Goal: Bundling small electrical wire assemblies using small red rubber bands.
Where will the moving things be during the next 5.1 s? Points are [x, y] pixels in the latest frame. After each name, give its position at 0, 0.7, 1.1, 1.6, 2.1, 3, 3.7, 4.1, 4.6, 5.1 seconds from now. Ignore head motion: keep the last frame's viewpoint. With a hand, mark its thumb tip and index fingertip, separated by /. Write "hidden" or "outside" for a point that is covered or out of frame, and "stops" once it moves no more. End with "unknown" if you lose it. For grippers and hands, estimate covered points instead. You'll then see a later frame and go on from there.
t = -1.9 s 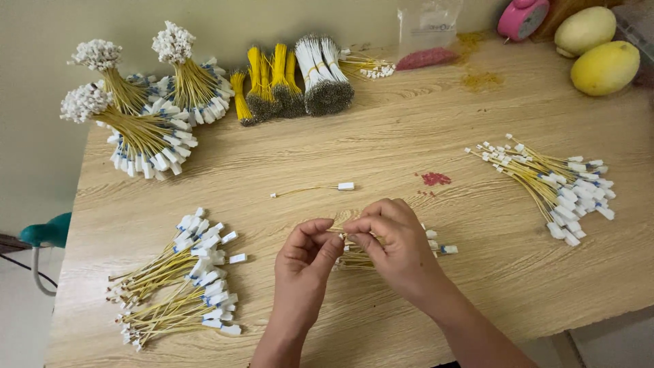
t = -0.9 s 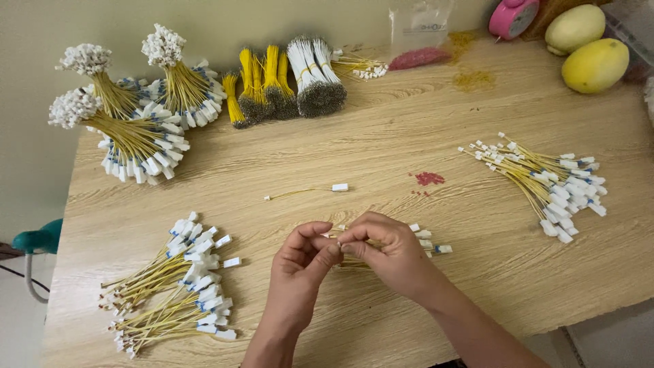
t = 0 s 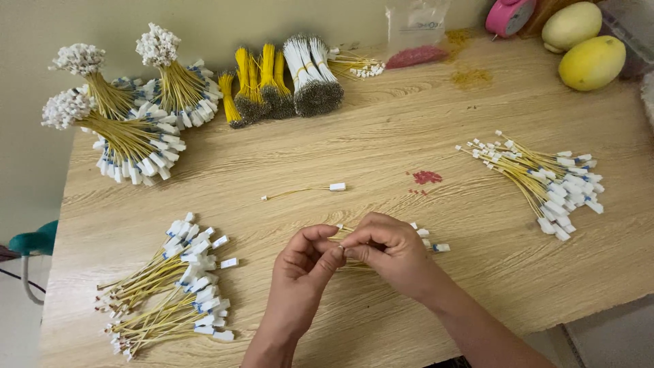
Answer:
single yellow wire with white connector: [305, 188] [305, 188] [305, 188] [305, 188] [304, 194] [344, 209] [361, 219] [350, 230] [359, 237] [364, 239]
left hand: [338, 251]/[336, 232] [342, 254]/[338, 231] [342, 253]/[336, 227] [341, 256]/[342, 233] [267, 204]/[257, 189] [307, 220]/[308, 213] [320, 233]/[315, 220] [325, 239]/[319, 223] [332, 245]/[327, 227] [332, 246]/[325, 221]
right hand: [347, 252]/[344, 248] [353, 251]/[352, 247] [359, 255]/[352, 250] [354, 249]/[349, 245] [407, 174]/[414, 172] [357, 229]/[352, 221] [338, 236]/[336, 231] [340, 235]/[337, 230] [341, 245]/[342, 240] [351, 249]/[344, 243]

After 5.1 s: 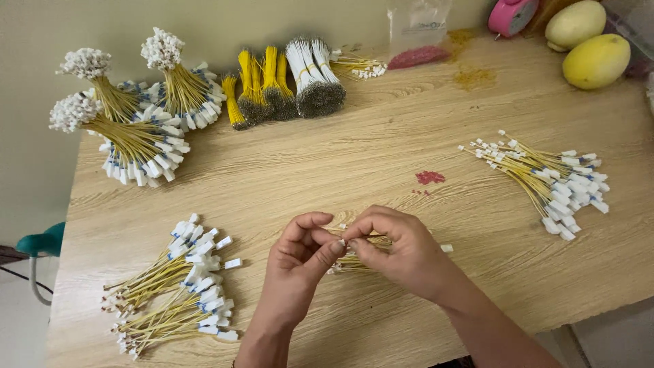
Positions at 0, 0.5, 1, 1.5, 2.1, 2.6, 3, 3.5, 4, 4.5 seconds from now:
small bunch of yellow wires with white connectors: [363, 258] [361, 246] [372, 238] [357, 215] [355, 230] [356, 224] [356, 225] [338, 220] [311, 243] [309, 246]
left hand: [337, 245]/[330, 220] [323, 240]/[319, 219] [301, 257]/[295, 237] [366, 244]/[335, 198] [371, 238]/[325, 190] [375, 251]/[326, 191] [378, 246]/[354, 176] [354, 214]/[364, 217] [349, 218]/[352, 198] [346, 226]/[346, 212]
right hand: [355, 247]/[349, 242] [346, 262]/[346, 211] [372, 243]/[362, 232] [339, 224]/[338, 207] [335, 222]/[343, 188] [337, 214]/[348, 176] [336, 211]/[337, 174] [337, 242]/[366, 139] [307, 263]/[288, 207] [303, 254]/[298, 225]

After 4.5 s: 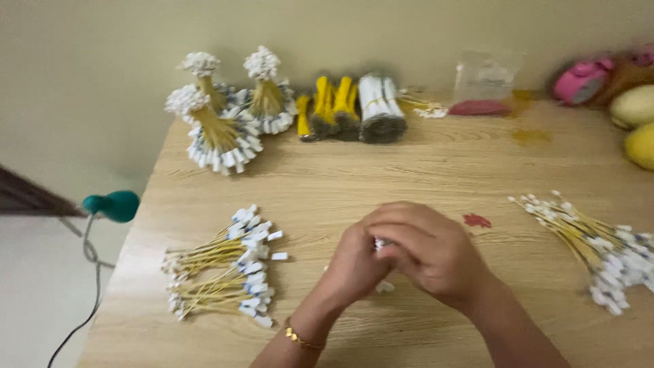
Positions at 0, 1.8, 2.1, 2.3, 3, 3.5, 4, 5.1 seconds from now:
small bunch of yellow wires with white connectors: [376, 256] [213, 239] hidden hidden hidden hidden hidden hidden
large bunch of yellow wires with white connectors: [591, 245] [591, 245] [591, 245] [596, 233] [561, 213] [371, 194] [380, 201] [380, 201]
right hand: [374, 261]/[371, 234] [428, 230]/[425, 221] [519, 223]/[518, 215] [552, 228]/[596, 200] [560, 209]/[567, 202] [367, 188]/[369, 188] [509, 254]/[508, 249] [448, 239]/[444, 235]

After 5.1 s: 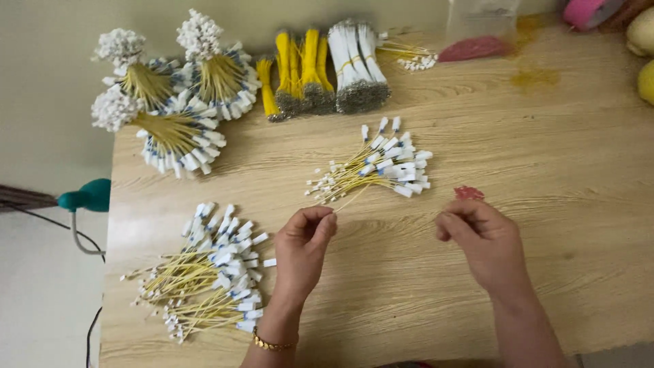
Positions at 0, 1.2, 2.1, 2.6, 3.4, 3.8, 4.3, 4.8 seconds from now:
single yellow wire with white connector: [358, 195] [360, 234] [363, 242] [373, 249] [373, 250] [371, 250] [372, 249] [390, 253]
left hand: [330, 220]/[331, 215] [341, 237]/[338, 221] [350, 243]/[344, 224] [347, 246]/[344, 224] [346, 245]/[344, 224] [352, 248]/[351, 229] [352, 250]/[349, 229] [316, 224]/[308, 211]
right hand: [450, 217]/[445, 212] [359, 241]/[356, 233] [360, 245]/[358, 240] [365, 251]/[360, 246] [359, 255]/[358, 249] [360, 254]/[362, 249] [362, 252]/[359, 248] [454, 207]/[460, 202]

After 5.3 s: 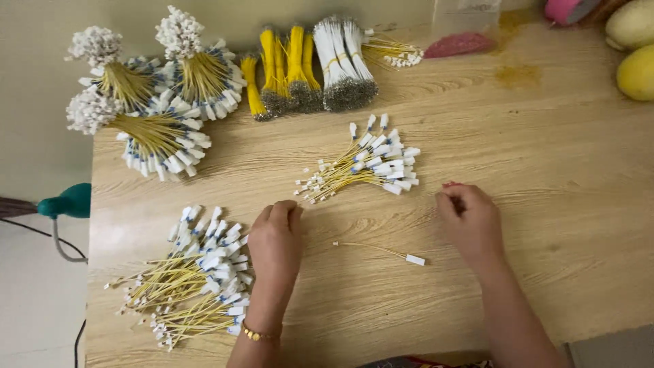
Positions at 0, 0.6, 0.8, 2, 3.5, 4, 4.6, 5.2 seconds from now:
single yellow wire with white connector: [332, 191] [363, 213] [363, 214] [361, 225] [365, 236] [371, 238] stops
left hand: [299, 208]/[293, 208] [323, 224]/[328, 216] [325, 226]/[329, 216] [332, 228]/[336, 220] [344, 239]/[343, 220] [319, 210]/[315, 199] [320, 180]/[315, 177] [317, 209]/[319, 203]
right hand: [442, 199]/[446, 194] [363, 238]/[359, 229] [359, 235]/[354, 228] [351, 235]/[348, 228] [356, 238]/[357, 234] [445, 200]/[453, 197] [449, 198]/[455, 198] [399, 210]/[393, 205]

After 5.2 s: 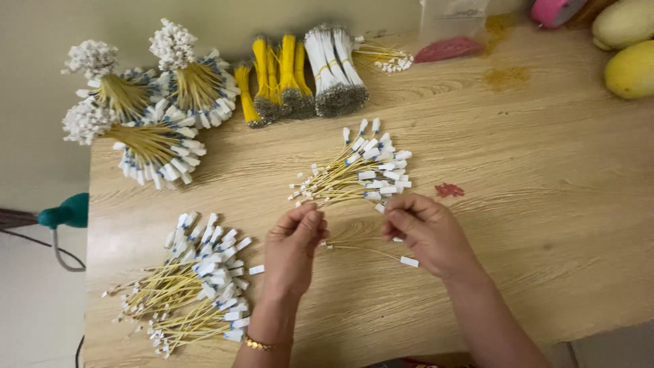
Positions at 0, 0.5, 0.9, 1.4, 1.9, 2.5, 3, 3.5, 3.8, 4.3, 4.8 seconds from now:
single yellow wire with white connector: [349, 198] [364, 214] [358, 228] [356, 233] [357, 235] [363, 239] stops
left hand: [314, 216]/[316, 210] [326, 228]/[330, 219] [332, 233]/[331, 216] [336, 237]/[333, 217] [337, 239]/[334, 219] [342, 242]/[340, 222] [307, 227]/[302, 214] [298, 208]/[294, 203] [294, 209]/[292, 203] [297, 207]/[292, 204] [297, 205]/[298, 201]
right hand: [395, 215]/[389, 210] [353, 235]/[347, 230] [349, 234]/[347, 227] [344, 242]/[346, 237] [344, 243]/[347, 239] [350, 243]/[351, 239] [431, 201]/[439, 194] [437, 203]/[441, 196] [442, 209]/[439, 204] [424, 213]/[421, 204] [418, 216]/[415, 207]

